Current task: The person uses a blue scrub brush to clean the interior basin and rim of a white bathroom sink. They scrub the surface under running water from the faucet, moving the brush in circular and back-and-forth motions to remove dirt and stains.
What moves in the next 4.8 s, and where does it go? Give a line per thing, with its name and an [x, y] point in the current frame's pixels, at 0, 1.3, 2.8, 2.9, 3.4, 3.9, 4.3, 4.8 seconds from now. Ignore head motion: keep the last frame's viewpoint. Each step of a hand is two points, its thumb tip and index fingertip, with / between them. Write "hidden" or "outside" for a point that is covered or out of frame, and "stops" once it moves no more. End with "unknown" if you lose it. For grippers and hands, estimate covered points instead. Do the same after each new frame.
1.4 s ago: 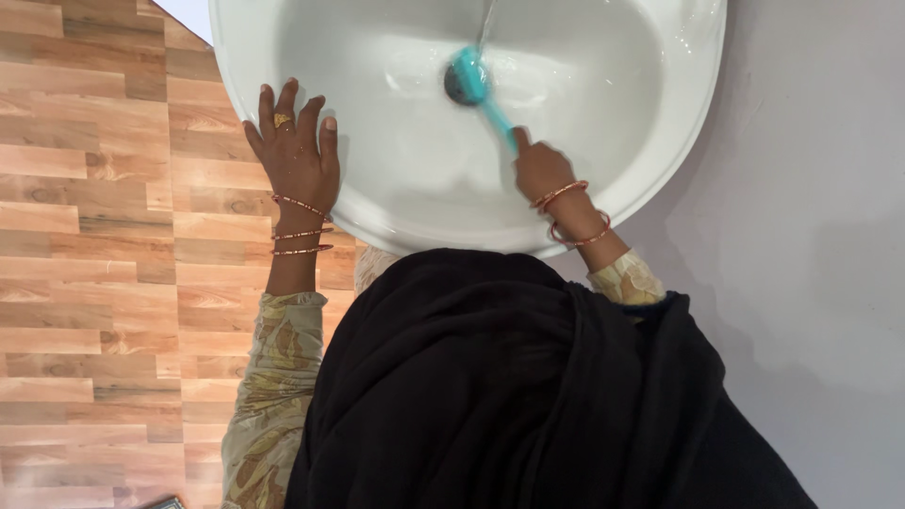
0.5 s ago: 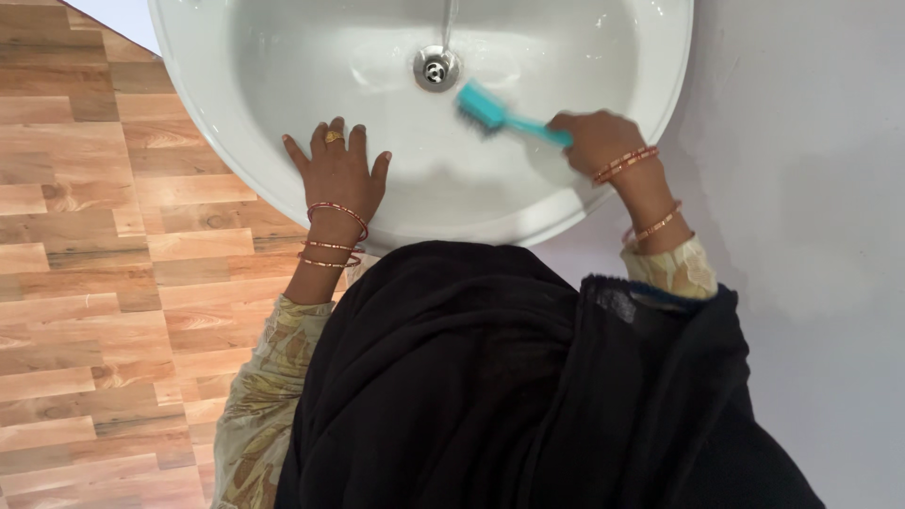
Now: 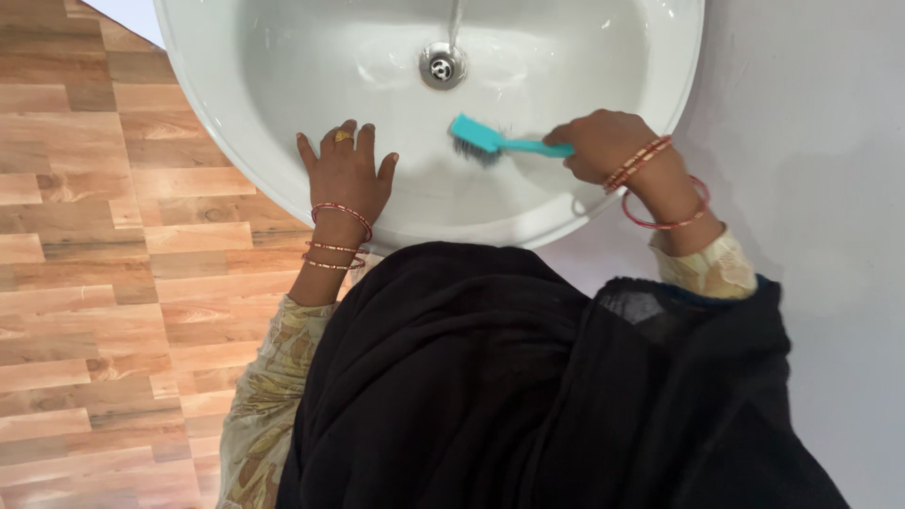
turquoise scrub brush: [512, 144] [539, 84] [424, 19] [430, 37] [463, 50] [531, 80] [453, 111] [454, 123]
left hand: [391, 158]/[366, 129] [395, 162]/[371, 132] [396, 158]/[372, 130] [397, 159]/[373, 130] [397, 158]/[373, 132] [406, 167]/[383, 136] [447, 136]/[454, 96] [431, 132]/[451, 108]
right hand: [576, 155]/[552, 139] [549, 147]/[554, 113] [485, 59]/[483, 33] [482, 66]/[481, 42] [507, 67]/[510, 55] [558, 111]/[562, 89] [487, 145]/[466, 124] [443, 177]/[443, 148]

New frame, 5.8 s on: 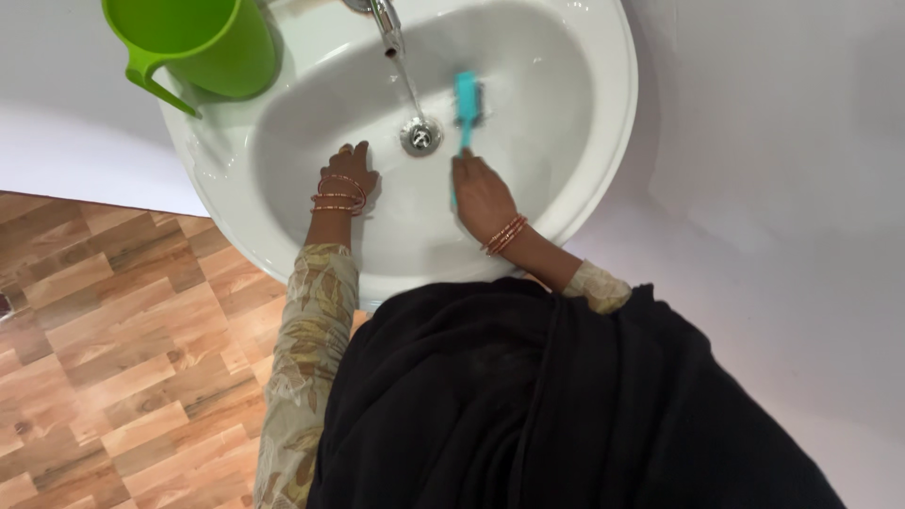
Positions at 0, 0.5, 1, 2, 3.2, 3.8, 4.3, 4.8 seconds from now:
turquoise scrub brush: [465, 137] [427, 164] [418, 183] [487, 148] [423, 202] [437, 160] [429, 159] [411, 184]
left hand: [374, 176]/[361, 145] [376, 182]/[365, 163] [379, 184]/[366, 169] [381, 180]/[371, 161] [381, 176]/[371, 160] [381, 173]/[373, 157] stops
right hand: [458, 194]/[448, 166] [448, 203]/[435, 180] [452, 219]/[436, 197] [495, 206]/[478, 179] [470, 226]/[440, 200] [466, 201]/[441, 175] [460, 205]/[435, 179] [452, 212]/[421, 187]

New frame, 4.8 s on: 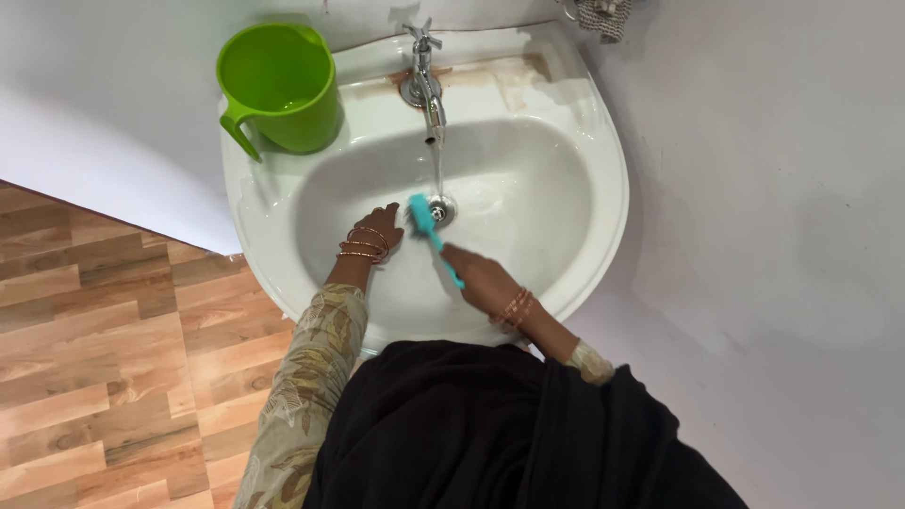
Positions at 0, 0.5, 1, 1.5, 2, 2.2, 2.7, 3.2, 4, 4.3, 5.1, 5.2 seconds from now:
turquoise scrub brush: [436, 242] [428, 250] [438, 253] [465, 226] [467, 223] [394, 256] [471, 231] [467, 235] [428, 183] [437, 189] [458, 201] [459, 195]
left hand: [399, 231]/[393, 205] [395, 229]/[394, 204] [388, 222]/[390, 194] [389, 226]/[391, 199] [381, 213]/[380, 190] [372, 181]/[373, 168] [373, 169]/[371, 166] [373, 172]/[368, 165] [369, 166]/[370, 162] [374, 166]/[376, 164] [379, 169]/[378, 169] [379, 171]/[379, 171]
right hand: [468, 273]/[444, 246] [466, 285]/[442, 260] [477, 283]/[454, 259] [484, 269]/[467, 244] [474, 265]/[458, 239] [430, 284]/[408, 258] [468, 292]/[468, 245] [498, 279]/[493, 249] [482, 197]/[469, 184] [490, 199]/[476, 187] [496, 209]/[489, 193] [499, 206]/[491, 190]

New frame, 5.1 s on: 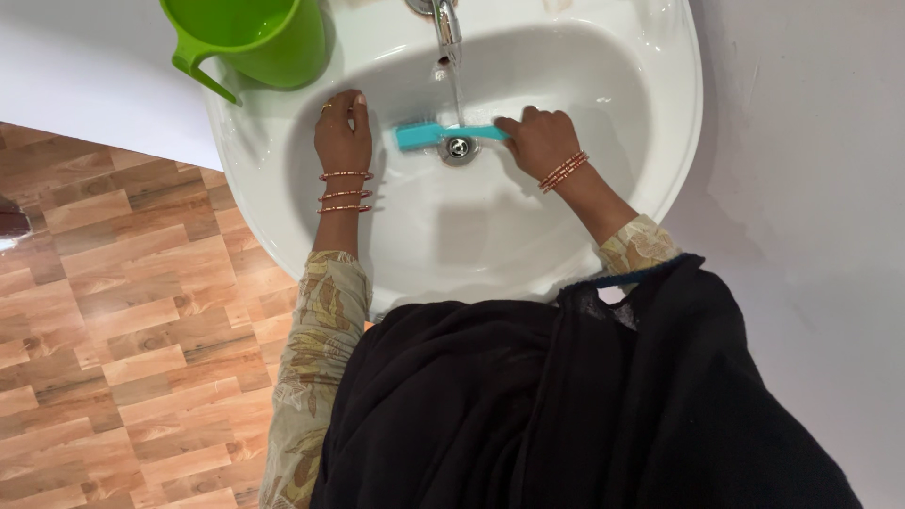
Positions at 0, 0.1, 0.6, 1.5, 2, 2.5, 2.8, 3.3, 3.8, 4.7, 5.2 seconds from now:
turquoise scrub brush: [457, 133] [458, 125] [466, 106] [505, 116] [504, 104] [507, 119] [510, 121] [538, 106] [505, 135] [481, 161] [467, 148]
left hand: [359, 100]/[359, 98] [359, 102]/[361, 101] [374, 112]/[372, 110] [425, 184]/[416, 156] [424, 184]/[414, 154] [425, 185]/[415, 154] [425, 185]/[415, 154] [427, 178]/[419, 151] [399, 152]/[384, 129] outside outside
right hand: [503, 140]/[494, 120] [507, 137]/[497, 117] [530, 125]/[523, 105] [551, 124]/[545, 107] [556, 119]/[549, 101] [554, 127]/[549, 111] [559, 133]/[555, 119] [589, 122]/[580, 107] [518, 167]/[522, 151] [475, 210]/[487, 190] [473, 198]/[484, 173]

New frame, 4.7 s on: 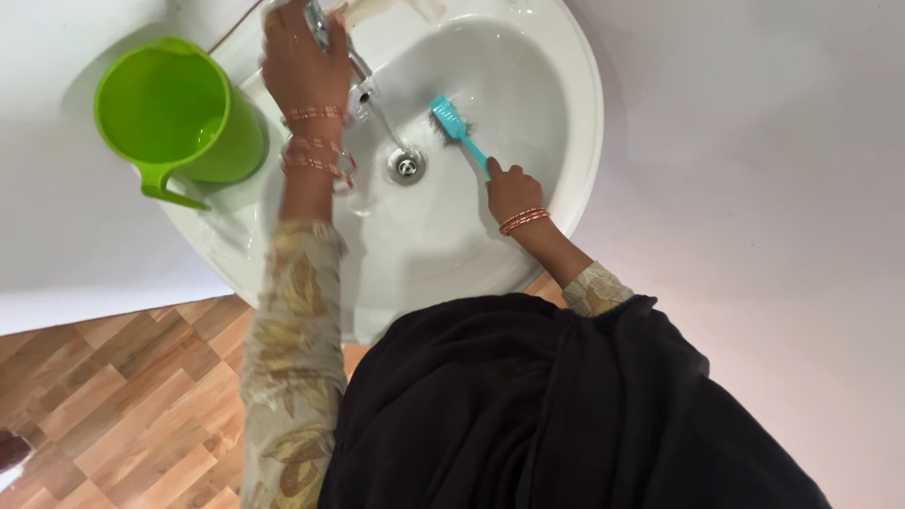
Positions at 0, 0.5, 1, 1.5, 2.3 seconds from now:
turquoise scrub brush: [470, 144] [454, 135] [444, 139] [457, 138] [490, 163]
left hand: [339, 29]/[314, 21] outside [293, 1]/outside [431, 187]/[418, 150] [439, 197]/[436, 172]
right hand: [483, 190]/[485, 168] [477, 176]/[477, 151] [467, 177]/[465, 153] [480, 175]/[474, 150] [512, 186]/[513, 178]

